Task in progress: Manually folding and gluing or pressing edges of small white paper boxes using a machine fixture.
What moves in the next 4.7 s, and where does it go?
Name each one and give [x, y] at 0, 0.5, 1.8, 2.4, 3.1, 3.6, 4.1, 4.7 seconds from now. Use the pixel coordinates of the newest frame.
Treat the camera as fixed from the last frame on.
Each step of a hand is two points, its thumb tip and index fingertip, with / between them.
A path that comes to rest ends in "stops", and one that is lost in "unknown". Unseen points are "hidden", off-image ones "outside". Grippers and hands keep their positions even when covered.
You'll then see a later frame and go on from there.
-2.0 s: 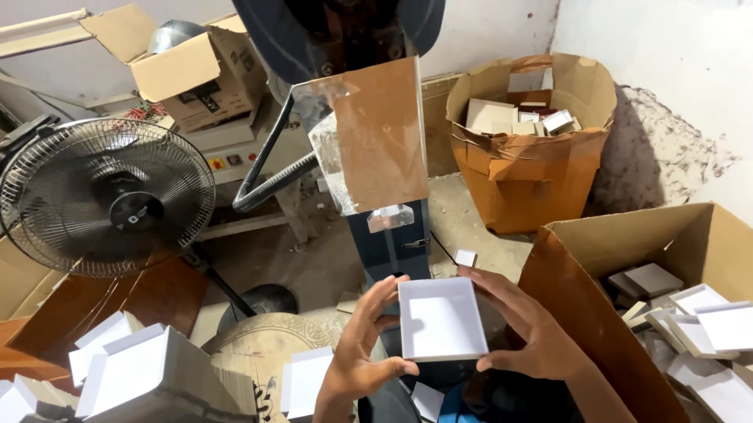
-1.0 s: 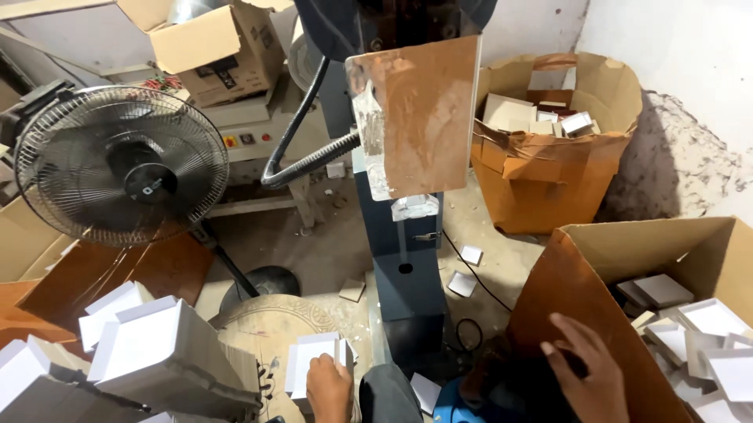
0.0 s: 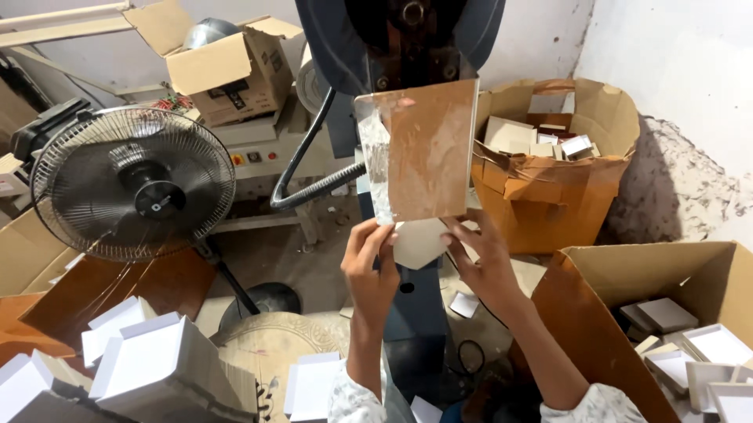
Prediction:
small white paper box: [418, 241] [415, 240] [419, 244] [413, 244] [432, 312] [463, 374] hidden hidden
small white paper box: [314, 387] [314, 387] [314, 387] [314, 387] [314, 387] [314, 387] [311, 382] [425, 392]
left hand: [389, 235]/[389, 224] [392, 240]/[393, 225] [392, 245]/[390, 226] [382, 243]/[383, 225] [413, 355]/[384, 273] outside/[411, 329] [345, 388]/[336, 390] [382, 399]/[382, 394]
right hand: [446, 240]/[444, 219] [446, 248]/[444, 224] [443, 244]/[441, 219] [437, 244]/[439, 220] [464, 347]/[445, 334] outside/[496, 329] [678, 395]/[706, 359] [461, 409]/[462, 360]

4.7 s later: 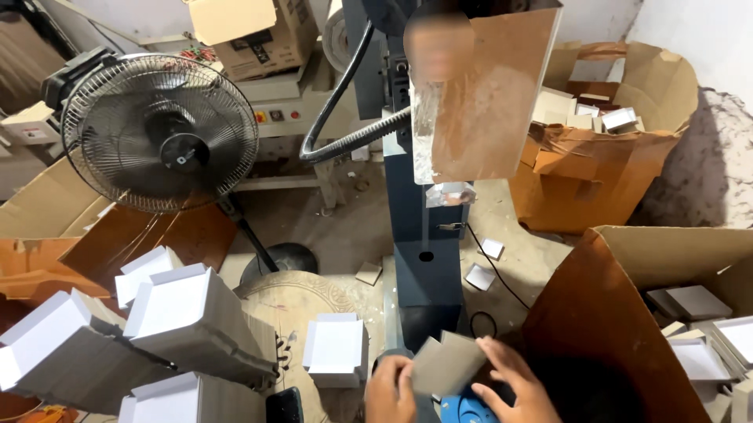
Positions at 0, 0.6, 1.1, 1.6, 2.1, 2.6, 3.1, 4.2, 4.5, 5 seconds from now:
small white paper box: [447, 364] [463, 222] [457, 206] [460, 219] [435, 260] [438, 270] [449, 206] [449, 209] [462, 203] [440, 225]
left hand: [401, 367]/[401, 362] [424, 225]/[419, 207] [423, 203]/[428, 188] [435, 222]/[424, 207] [414, 271]/[403, 258] [411, 277]/[400, 266] [418, 205]/[417, 191] [419, 206]/[419, 189] [426, 207]/[432, 190] [402, 246]/[409, 226]
right hand: [480, 383]/[485, 336] [487, 235]/[498, 197] [481, 212]/[482, 191] [473, 210]/[486, 189] [447, 197]/[451, 183] [480, 180]/[485, 173] [488, 216]/[484, 188] [478, 209]/[478, 187] [481, 209]/[491, 180] [469, 219]/[481, 191]

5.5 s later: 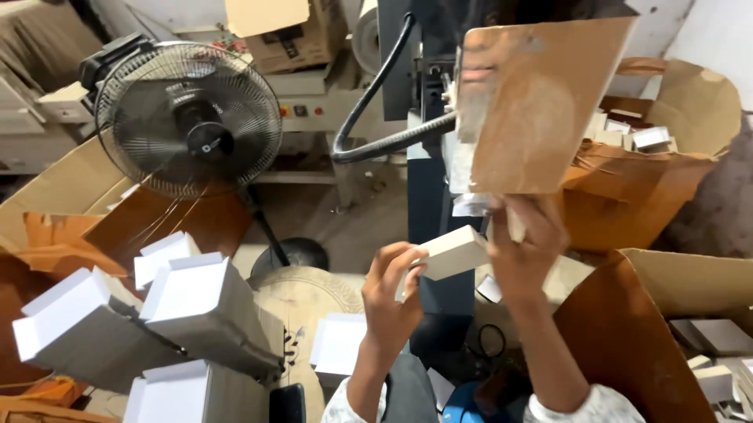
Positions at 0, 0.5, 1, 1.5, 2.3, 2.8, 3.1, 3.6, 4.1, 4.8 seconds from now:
small white paper box: [451, 253] [473, 223] [463, 221] [494, 261] [493, 340] outside stops
small white paper box: [339, 344] [339, 344] [339, 344] [339, 344] [339, 344] [340, 343] [410, 335] [486, 222] [482, 220] [469, 221]
left hand: [415, 265]/[419, 249] [433, 231]/[434, 215] [432, 216]/[436, 199] [473, 296]/[444, 224] [468, 408]/[444, 292] [364, 348]/[359, 353] [388, 342]/[386, 338] [444, 216]/[441, 201] [448, 215]/[450, 203] [438, 227]/[450, 208]
right hand: [492, 206]/[496, 197] [536, 227]/[534, 206] [501, 218]/[504, 203] [526, 294]/[524, 277] [538, 405]/[553, 289] unknown

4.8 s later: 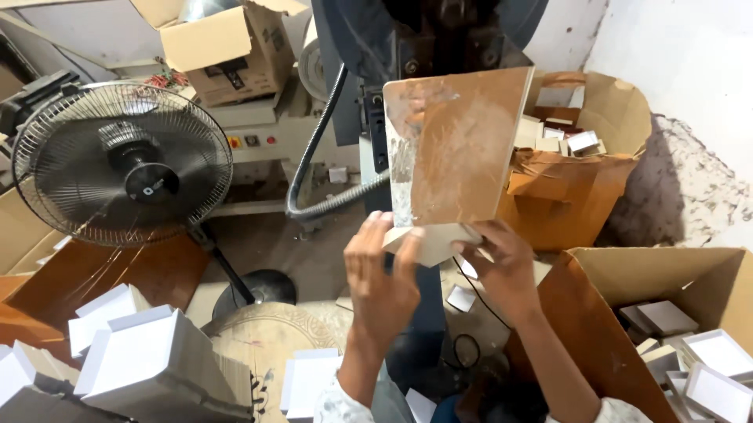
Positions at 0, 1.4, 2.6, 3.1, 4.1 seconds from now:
small white paper box: [432, 241] [442, 249] [710, 366] stops
small white paper box: [311, 382] [311, 382] [320, 377] [451, 257] [434, 240]
left hand: [402, 249]/[411, 230] [417, 274]/[388, 229] [342, 384]/[339, 384] [403, 261]/[401, 243] [402, 242]/[401, 229]
right hand: [460, 251]/[465, 229] [467, 262]/[469, 234] [565, 380]/[602, 336] [464, 274]/[477, 236] [465, 245]/[466, 221]

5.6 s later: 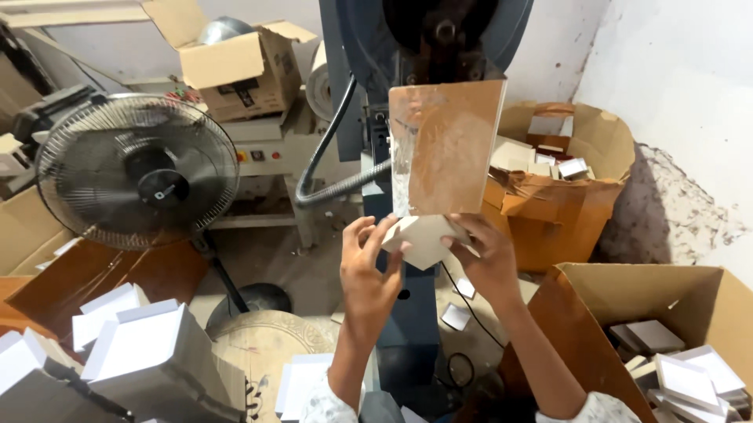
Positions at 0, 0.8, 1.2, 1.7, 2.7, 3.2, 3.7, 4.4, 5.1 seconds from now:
small white paper box: [424, 239] [493, 327] hidden hidden hidden hidden hidden hidden hidden
small white paper box: [305, 385] [305, 385] [311, 360] [436, 282] [423, 226] [425, 217] [436, 217] [436, 261] [699, 345]
left hand: [397, 245]/[390, 218] [424, 365]/[392, 288] [333, 368]/[331, 370] [400, 285]/[398, 265] [393, 225]/[391, 213] [399, 224]/[403, 211] [402, 226]/[412, 209] [415, 292]/[384, 224] [345, 367]/[333, 371]
right hand: [446, 242]/[449, 220] [521, 378]/[544, 297] [576, 365]/[619, 327] [451, 304]/[459, 268] [451, 227]/[451, 209] [453, 217]/[461, 192] [447, 231]/[450, 206] [460, 291]/[450, 278] [614, 383]/[661, 349]

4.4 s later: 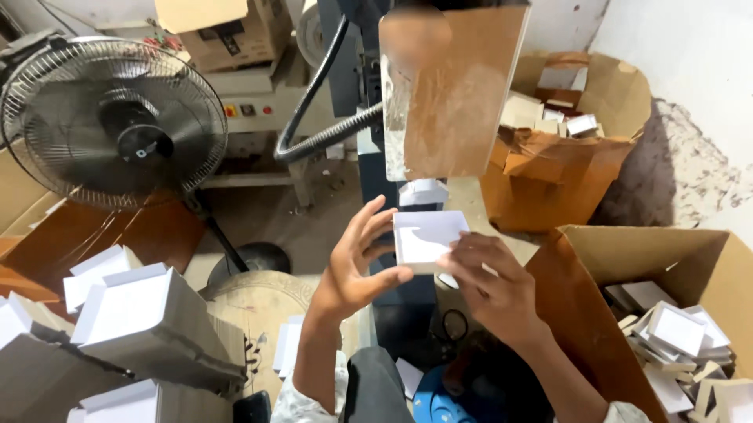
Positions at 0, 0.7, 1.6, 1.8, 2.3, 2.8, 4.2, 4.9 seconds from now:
small white paper box: [431, 240] [701, 324] hidden hidden [707, 366] stops
small white paper box: [289, 348] [307, 336] [425, 198] [420, 192] [417, 202] [431, 196] [418, 214] [457, 316]
left hand: [407, 272]/[376, 200] [340, 341]/[328, 345] [389, 198]/[391, 187] [395, 199]/[399, 186] [384, 206]/[388, 190] [397, 219]/[412, 199] [389, 213]/[390, 191] [424, 374]/[395, 266]
right hand: [455, 271]/[445, 258] [610, 361]/[661, 328] [455, 211]/[458, 196] [451, 209]/[455, 185] [448, 213]/[452, 193] [449, 220]/[453, 189] [445, 206]/[452, 186] [486, 381]/[481, 291]

